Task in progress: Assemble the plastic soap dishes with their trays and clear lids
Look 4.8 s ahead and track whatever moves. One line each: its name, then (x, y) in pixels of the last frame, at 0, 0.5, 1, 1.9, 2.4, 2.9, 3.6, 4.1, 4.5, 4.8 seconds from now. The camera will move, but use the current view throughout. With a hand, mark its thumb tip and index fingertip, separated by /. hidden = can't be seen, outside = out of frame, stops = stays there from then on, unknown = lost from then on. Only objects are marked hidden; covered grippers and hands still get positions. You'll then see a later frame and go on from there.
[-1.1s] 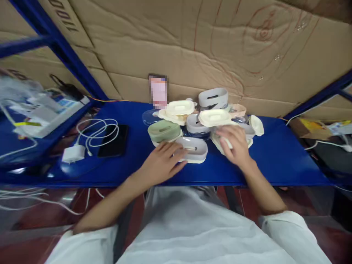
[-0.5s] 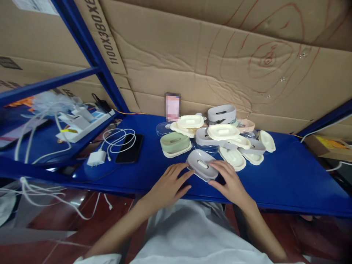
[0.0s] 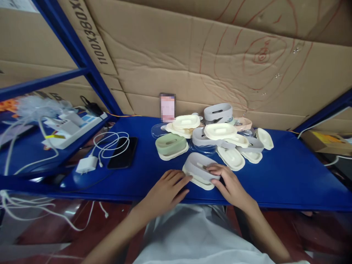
gray slotted soap tray: (201, 167) (209, 158) (199, 164) (192, 169) (191, 172) (191, 172) (193, 171) (195, 172) (195, 173) (198, 176)
cream soap dish base: (198, 180) (193, 174) (190, 180) (191, 185) hidden hidden hidden hidden hidden hidden
clear soap dish lid: (159, 131) (159, 131) (159, 131) (159, 131) (159, 131) (159, 131) (182, 160) (194, 168) (195, 169) (199, 173)
left hand: (187, 189)/(192, 179) (186, 186)/(188, 186) (183, 186)/(188, 183) (181, 187)/(184, 172) (170, 162)/(174, 159) (161, 139)/(158, 132) (173, 174)/(170, 164) (189, 183)/(189, 173) (188, 185)/(190, 176) (188, 188)/(194, 179)
right hand: (212, 180)/(211, 175) (221, 174)/(216, 166) (212, 178)/(205, 172) (208, 182)/(199, 176) (203, 187)/(197, 181) (204, 186)/(197, 179) (208, 186)/(215, 165) (208, 181)/(203, 164) (208, 184)/(203, 168) (205, 189)/(202, 166)

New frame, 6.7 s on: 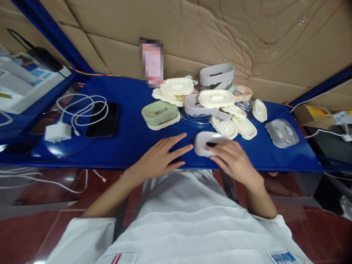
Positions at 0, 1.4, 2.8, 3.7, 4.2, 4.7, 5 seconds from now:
gray slotted soap tray: (210, 144) (191, 141) (191, 142) (188, 147) (186, 147) (186, 150) (188, 151)
clear soap dish lid: (196, 120) (196, 120) (196, 120) (196, 124) (186, 140) (185, 145) (187, 147)
left hand: (183, 161)/(192, 147) (181, 157)/(187, 147) (181, 156)/(186, 152) (179, 158)/(178, 156) (180, 159)/(179, 130) (181, 162)/(183, 138) (181, 163)/(185, 139)
right hand: (213, 159)/(206, 150) (200, 155)/(198, 144) (201, 127)/(202, 111) (201, 136)/(200, 117) (201, 151)/(192, 133) (193, 164)/(187, 144) (195, 164)/(192, 143)

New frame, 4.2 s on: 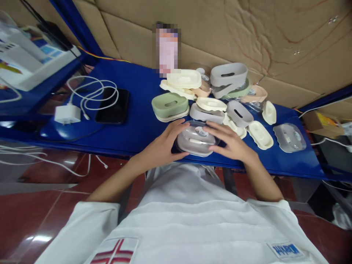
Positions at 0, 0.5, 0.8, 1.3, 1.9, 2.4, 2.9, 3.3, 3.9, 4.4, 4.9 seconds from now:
gray slotted soap tray: (195, 142) (194, 144) (196, 145) (197, 147) (197, 147) (141, 92) (142, 89) stops
clear soap dish lid: (197, 134) (195, 140) (197, 141) (198, 143) (198, 143) (141, 85) stops
gray slotted soap tray: (206, 114) (206, 114) (206, 114) (206, 114) (206, 114) (206, 114) (207, 118) (210, 128) (218, 125) (200, 135) (192, 142)
cream soap dish base: (211, 104) (211, 104) (211, 104) (211, 104) (211, 104) (211, 104) (211, 104) (211, 104) (200, 110) (189, 150) hidden
left hand: (187, 152)/(190, 124) (188, 155)/(192, 133) (189, 157)/(194, 133) (189, 161)/(195, 135) (189, 160)/(195, 135) (145, 112)/(116, 80) (152, 104)/(131, 81) (182, 109)/(191, 101) (183, 127)/(187, 122) (177, 154)/(186, 143) (177, 155)/(185, 150)
right hand: (209, 147)/(203, 128) (199, 159)/(197, 139) (202, 159)/(202, 137) (202, 162)/(207, 140) (202, 163)/(205, 139) (207, 150)/(218, 127) (212, 141)/(217, 122) (212, 142)/(213, 140) (215, 140)/(211, 132) (208, 153)/(200, 147) (199, 158)/(191, 152)

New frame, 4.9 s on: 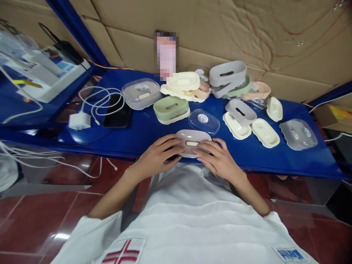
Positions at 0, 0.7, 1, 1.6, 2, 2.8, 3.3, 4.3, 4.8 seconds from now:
gray slotted soap tray: (193, 142) (189, 143) (190, 145) (186, 146) (183, 147) (136, 131) stops
clear soap dish lid: (204, 121) (204, 129) (191, 139) (186, 141) (183, 142) (134, 127) stops
green slotted soap tray: (171, 108) (171, 108) (171, 108) (171, 108) (171, 108) (171, 108) (171, 104) (177, 110) (188, 115)
cream soap dish base: hidden hidden hidden hidden hidden (225, 132) (216, 137) (201, 142) (207, 132)
cream soap dish base: (237, 127) (237, 127) (237, 127) (237, 127) (237, 127) (226, 125) (217, 130) (203, 131) (216, 122)
left hand: (179, 156)/(186, 150) (179, 154)/(180, 134) (180, 157)/(183, 137) (179, 157)/(176, 141) (176, 159)/(172, 143) (173, 147)/(181, 136) (182, 129)/(181, 116) (188, 130)/(192, 119) (179, 127)/(185, 118)
right hand: (200, 158)/(193, 152) (216, 145)/(213, 131) (210, 155)/(199, 142) (201, 159)/(193, 143) (193, 162)/(189, 140) (223, 141)/(222, 131) (220, 146)/(214, 139) (213, 147)/(210, 140) (218, 137)/(218, 133)

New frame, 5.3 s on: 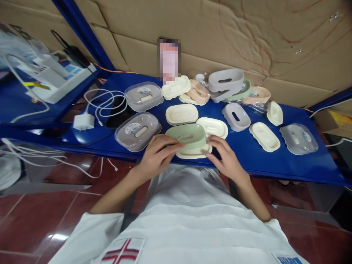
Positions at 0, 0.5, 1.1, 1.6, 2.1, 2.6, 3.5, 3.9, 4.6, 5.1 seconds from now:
green slotted soap tray: (186, 136) (189, 139) (191, 143) (191, 143) (189, 143) (189, 143) (189, 143) (190, 145) stops
clear soap dish lid: hidden hidden (200, 89) (200, 89) (199, 90) (198, 88) (205, 78) (192, 138) (191, 141) (191, 141)
gray slotted soap tray: (226, 80) (226, 80) (226, 80) (226, 80) (228, 82) (228, 77) (221, 88) stops
left hand: (175, 149)/(184, 148) (181, 154)/(191, 154) (185, 156)/(192, 155) (185, 156)/(191, 153) (186, 156)/(191, 153) (185, 156)/(191, 153) (184, 156)/(191, 151) (187, 156)/(183, 128) (188, 159)/(186, 134) (188, 158)/(187, 136)
right hand: (206, 155)/(204, 143) (213, 147)/(214, 127) (203, 158)/(196, 149) (201, 115)/(193, 109) (193, 95)/(194, 84) (193, 93)/(200, 86) (208, 75)/(206, 73) (208, 153)/(198, 139) (202, 156)/(193, 146) (203, 156)/(193, 148)

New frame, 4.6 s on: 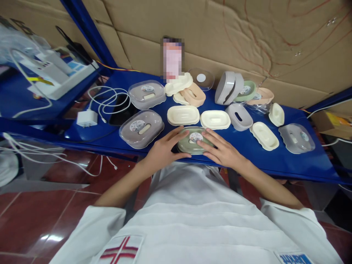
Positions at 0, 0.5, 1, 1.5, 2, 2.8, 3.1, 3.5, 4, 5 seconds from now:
green slotted soap tray: (195, 143) (195, 143) (195, 142) (219, 129) (302, 114) (296, 114) stops
clear soap dish lid: (196, 138) (195, 138) (195, 137) (221, 125) (303, 111) (298, 112) stops
cream soap dish base: (215, 120) (215, 120) (215, 120) (215, 120) (215, 120) (215, 120) (215, 120) (215, 120) (201, 151) hidden
gray slotted soap tray: (239, 117) (239, 117) (239, 117) (239, 117) (239, 117) (240, 119) (239, 112) (215, 115) (205, 137) (202, 140)
clear soap dish lid: hidden hidden hidden hidden hidden hidden hidden (245, 118) (245, 118) (221, 131)
left hand: (191, 156)/(189, 132) (191, 155)/(190, 134) (190, 153)/(189, 132) (189, 153)/(191, 131) (186, 146)/(189, 129) (186, 146)/(190, 132) (187, 147)/(191, 134) (188, 148)/(191, 134) (190, 154)/(196, 141) (188, 155)/(194, 143)
right hand: (204, 154)/(195, 143) (205, 153)/(196, 146) (204, 154)/(198, 138) (226, 145)/(230, 127) (298, 116)/(315, 111) (234, 132)/(235, 124) (241, 129)/(236, 121) (219, 133)/(215, 124) (210, 154)/(204, 148) (225, 146)/(227, 133)

